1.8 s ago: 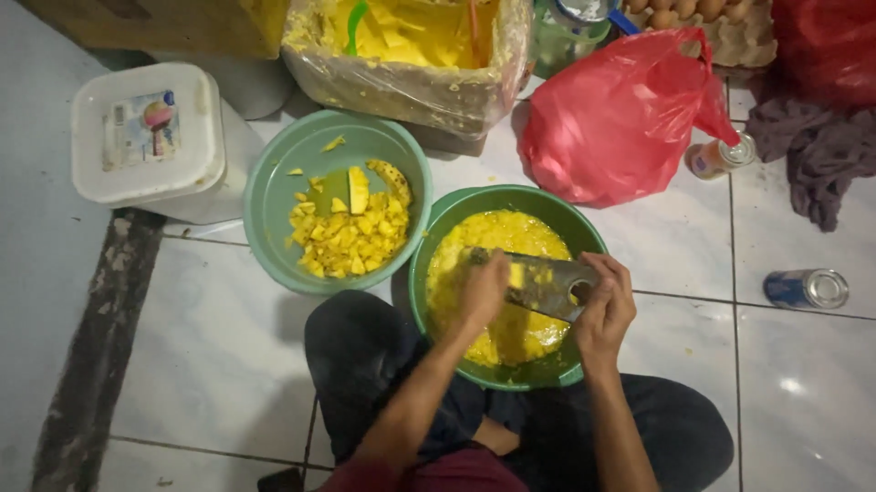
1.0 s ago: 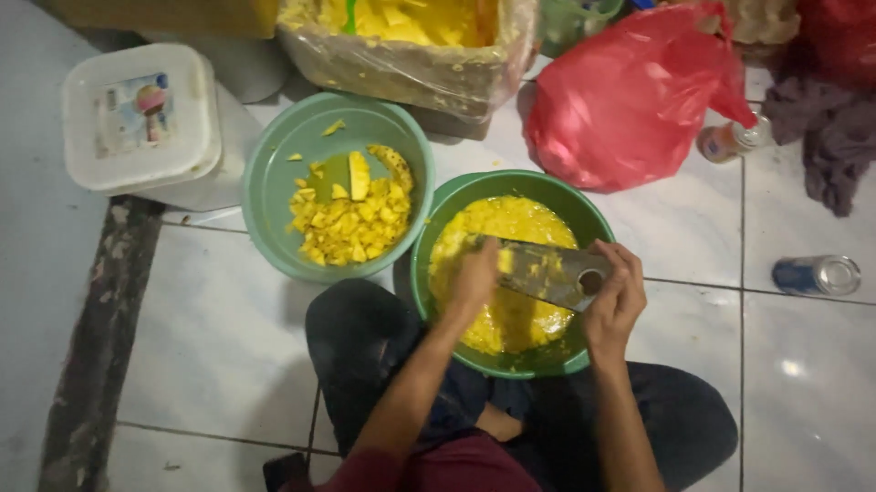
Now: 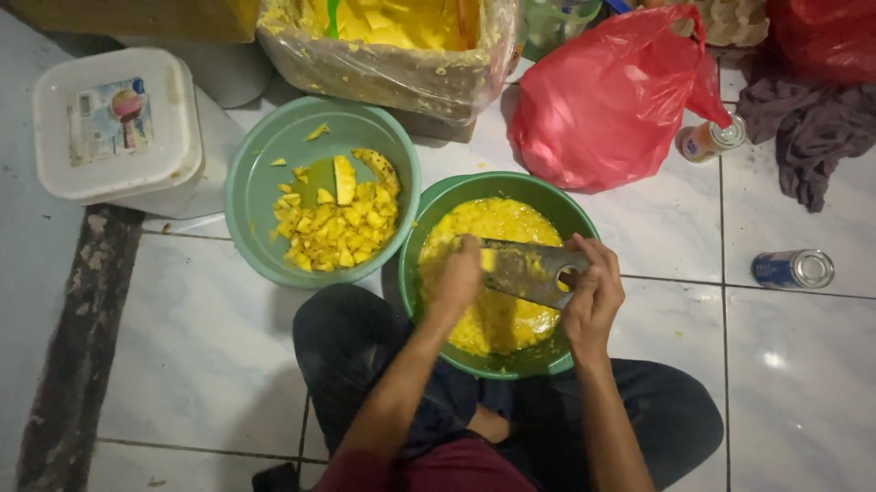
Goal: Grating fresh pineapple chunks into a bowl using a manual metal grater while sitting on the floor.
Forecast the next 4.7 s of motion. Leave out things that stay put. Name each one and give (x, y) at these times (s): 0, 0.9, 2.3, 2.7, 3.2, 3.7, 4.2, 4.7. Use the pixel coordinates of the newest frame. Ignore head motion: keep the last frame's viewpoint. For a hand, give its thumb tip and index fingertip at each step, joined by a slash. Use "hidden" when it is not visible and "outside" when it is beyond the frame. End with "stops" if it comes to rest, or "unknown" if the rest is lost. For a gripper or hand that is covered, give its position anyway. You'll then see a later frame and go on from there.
yellow pineapple chunk: (486, 260) (522, 269) (484, 266) (486, 266) (503, 266) (529, 281) (518, 266) (556, 270)
left hand: (468, 239)/(470, 247) (509, 259)/(509, 255) (467, 259)/(465, 255) (469, 258)/(464, 249) (485, 266)/(483, 252) (522, 275)/(521, 280) (498, 240)/(501, 280) (553, 259)/(542, 250)
right hand: (598, 265)/(574, 231) (606, 270)/(578, 235) (604, 272)/(575, 239) (618, 274)/(586, 237) (617, 277)/(585, 239) (616, 274)/(586, 240) (616, 276)/(585, 241) (612, 280)/(581, 243)

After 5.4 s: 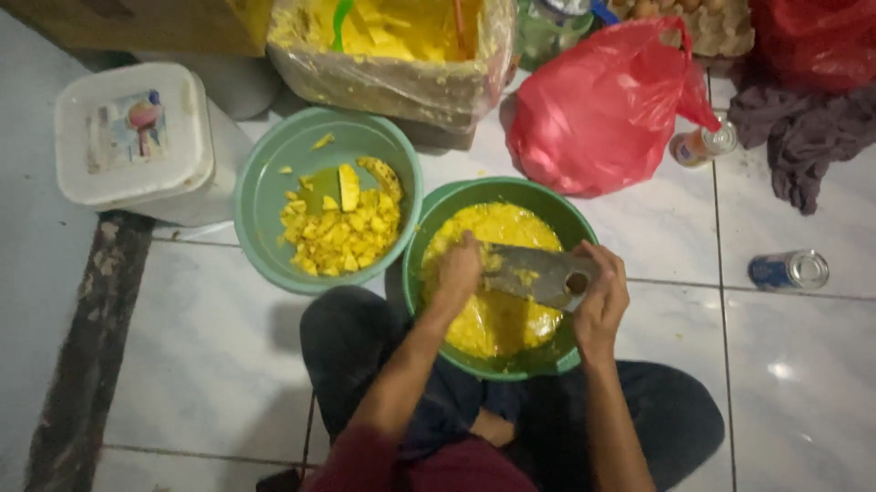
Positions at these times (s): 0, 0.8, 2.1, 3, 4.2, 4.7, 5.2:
yellow pineapple chunk: (486, 257) (490, 267) (475, 254) (478, 259) (479, 253) (489, 290) (522, 287)
left hand: (467, 227)/(468, 245) (471, 270)/(466, 242) (466, 252)/(462, 250) (473, 261)/(470, 257) (468, 247)/(465, 235) (476, 287)/(479, 288) (518, 255)/(512, 287)

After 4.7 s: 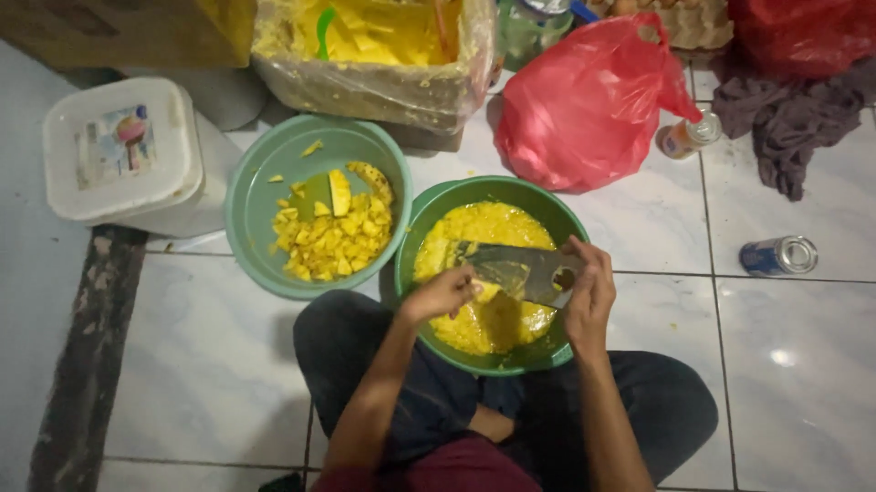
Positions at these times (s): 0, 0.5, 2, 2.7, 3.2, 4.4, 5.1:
yellow pineapple chunk: (483, 290) (514, 286) (462, 255) (479, 275) (482, 260) (498, 270) (496, 274)
left hand: (470, 288)/(473, 288) (509, 254)/(505, 286) (463, 256)/(461, 243) (479, 280)/(480, 268) (485, 267)/(481, 250) (494, 273)/(494, 259) (501, 277)/(489, 266)
right hand: (596, 268)/(567, 235) (595, 271)/(570, 243) (586, 265)/(567, 245) (583, 262)/(562, 243) (582, 264)/(560, 245) (588, 263)/(561, 253) (589, 263)/(562, 254)

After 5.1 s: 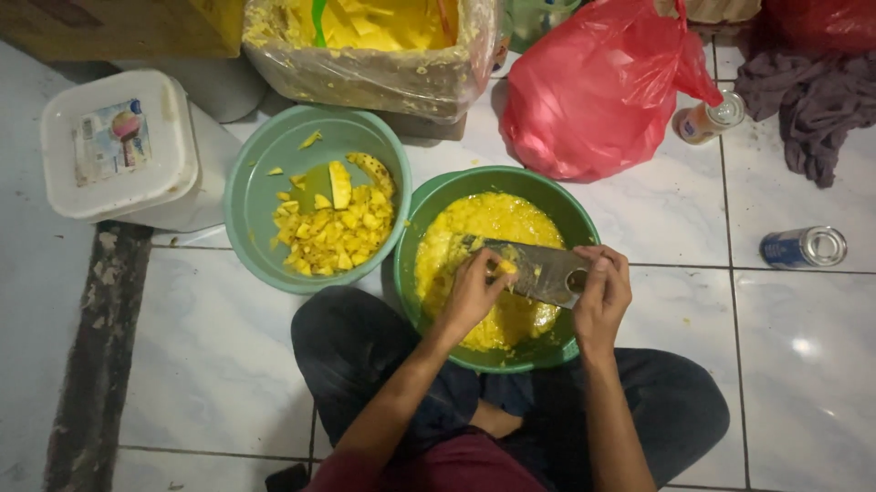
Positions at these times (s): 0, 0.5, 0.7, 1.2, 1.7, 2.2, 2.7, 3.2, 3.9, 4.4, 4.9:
yellow pineapple chunk: (506, 269) (486, 265) (484, 269) (494, 267) (521, 276) (526, 273) (479, 258) (484, 260) (494, 265) (466, 257) (505, 275)
left hand: (511, 273)/(499, 261) (477, 266)/(483, 251) (486, 270)/(484, 260) (490, 258)/(491, 254) (520, 281)/(525, 269) (520, 264)/(524, 266) (471, 243)/(485, 270) (472, 239)/(484, 262) (481, 247)/(493, 262) (461, 267)/(462, 268) (514, 290)/(511, 284)

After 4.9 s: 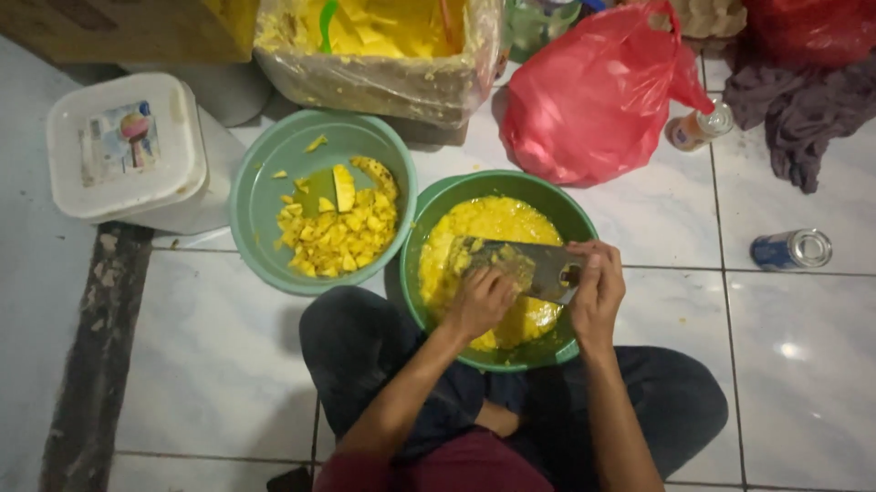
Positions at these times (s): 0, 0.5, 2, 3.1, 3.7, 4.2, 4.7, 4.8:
yellow pineapple chunk: (505, 275) (477, 270) (510, 278) (504, 259) (506, 261) (509, 267) (513, 268) (488, 264)
left hand: (515, 289)/(511, 284) (469, 269)/(471, 258) (511, 287)/(512, 269) (498, 249)/(496, 246) (501, 263)/(501, 243) (500, 275)/(499, 270) (506, 263)/(501, 260) (484, 270)/(476, 258)
right hand: (597, 256)/(566, 252) (597, 256)/(567, 252) (599, 257)/(569, 256) (589, 256)/(564, 264) (597, 259)/(564, 259) (596, 256)/(570, 250) (599, 252)/(580, 246) (604, 254)/(587, 248)

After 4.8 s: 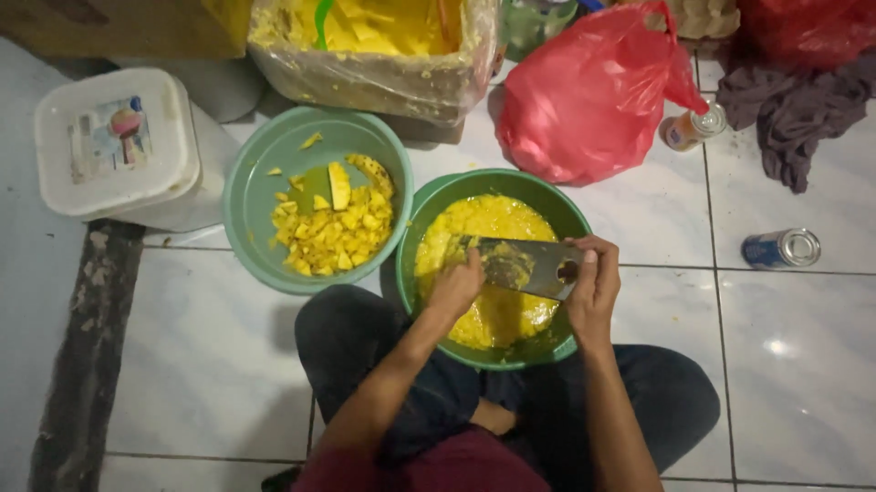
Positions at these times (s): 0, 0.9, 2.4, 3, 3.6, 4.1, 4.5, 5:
yellow pineapple chunk: (482, 264) (485, 265) (501, 267) (507, 270) (500, 273) (510, 273) (503, 262) (515, 268)
left hand: (477, 270)/(470, 258) (476, 273)/(485, 254) (488, 264)/(492, 256) (497, 256)/(503, 266) (499, 275)/(495, 276) (503, 280)/(505, 280) (494, 266)/(494, 269) (506, 267)/(504, 273)

